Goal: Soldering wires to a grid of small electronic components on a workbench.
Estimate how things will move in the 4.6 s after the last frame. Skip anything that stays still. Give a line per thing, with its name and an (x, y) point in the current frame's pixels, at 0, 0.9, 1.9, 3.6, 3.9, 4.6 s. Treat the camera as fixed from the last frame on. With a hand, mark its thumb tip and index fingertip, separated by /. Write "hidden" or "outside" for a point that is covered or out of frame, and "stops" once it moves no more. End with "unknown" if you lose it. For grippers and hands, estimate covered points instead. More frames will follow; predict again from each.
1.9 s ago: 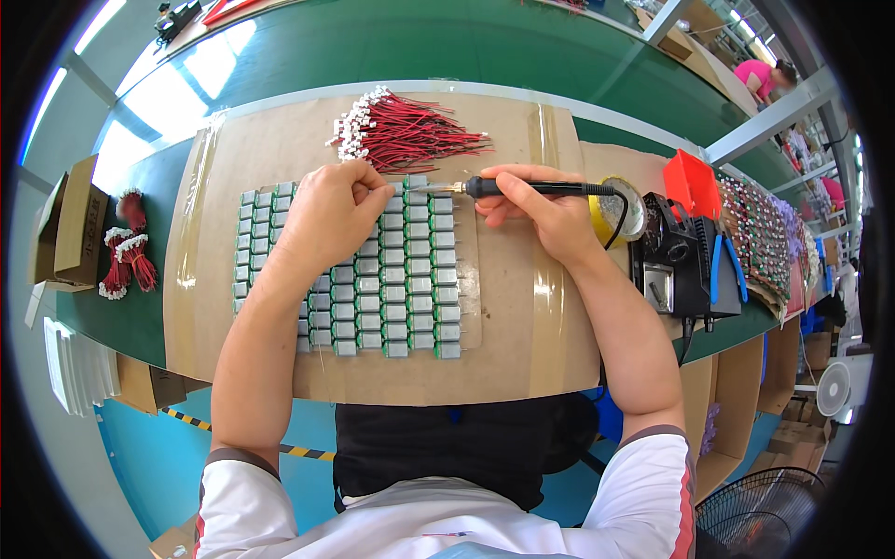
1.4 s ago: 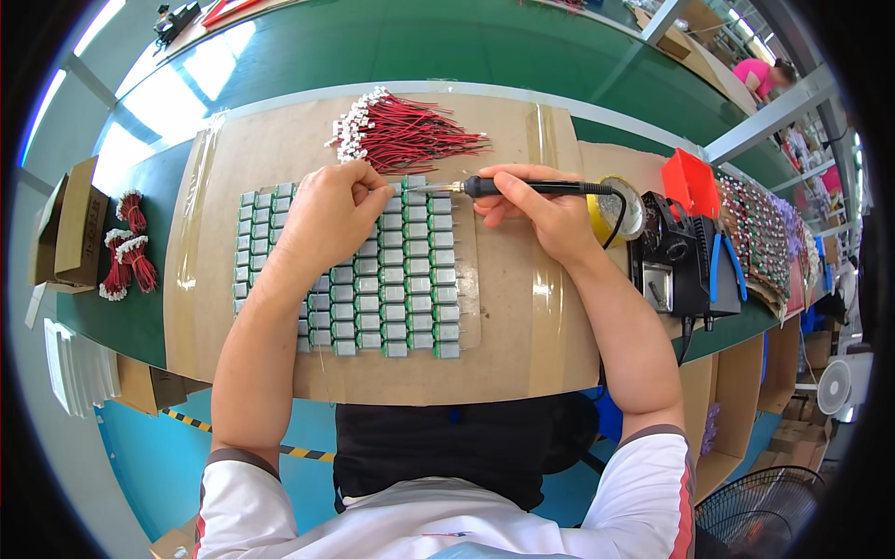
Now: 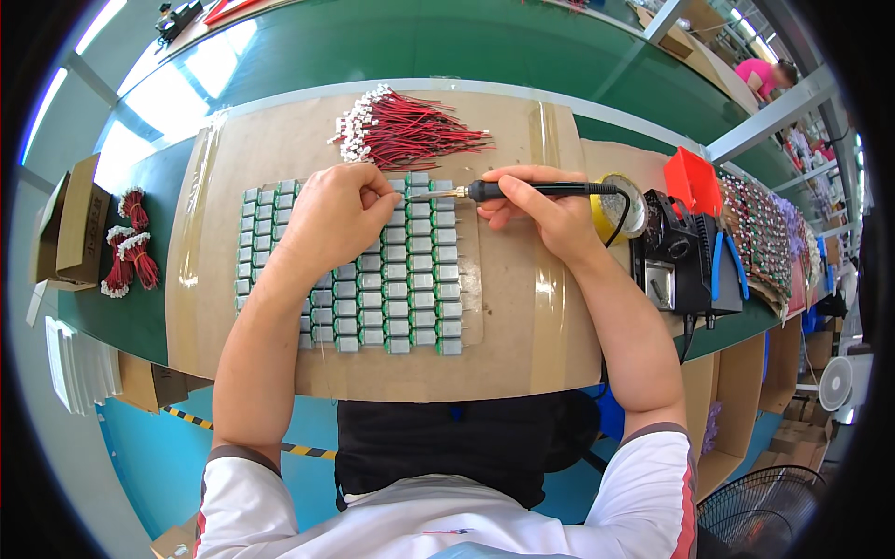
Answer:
black soldering iron: (517, 190) hidden (544, 189) (520, 198) hidden hidden

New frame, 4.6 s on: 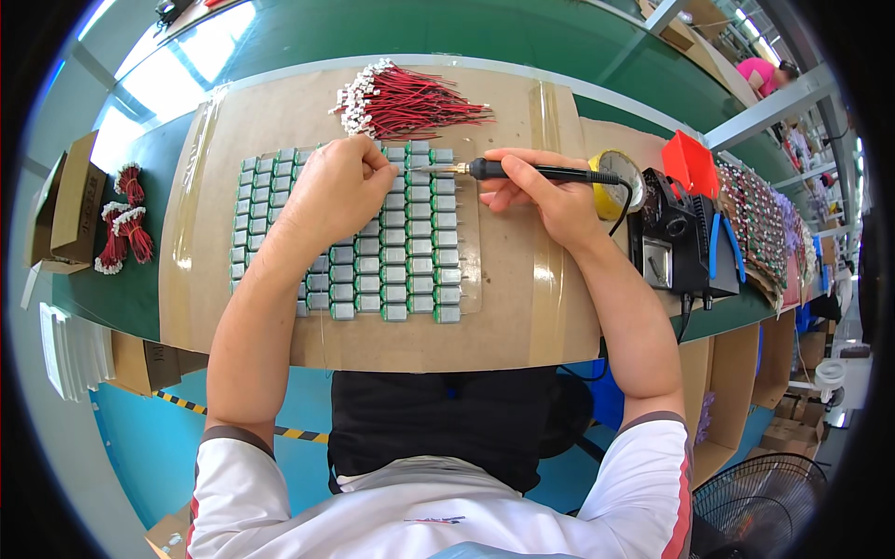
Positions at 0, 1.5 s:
thin silver solder wire: (396, 166) (398, 187)
left hand: (389, 168)/(373, 173) (393, 191)/(405, 179)

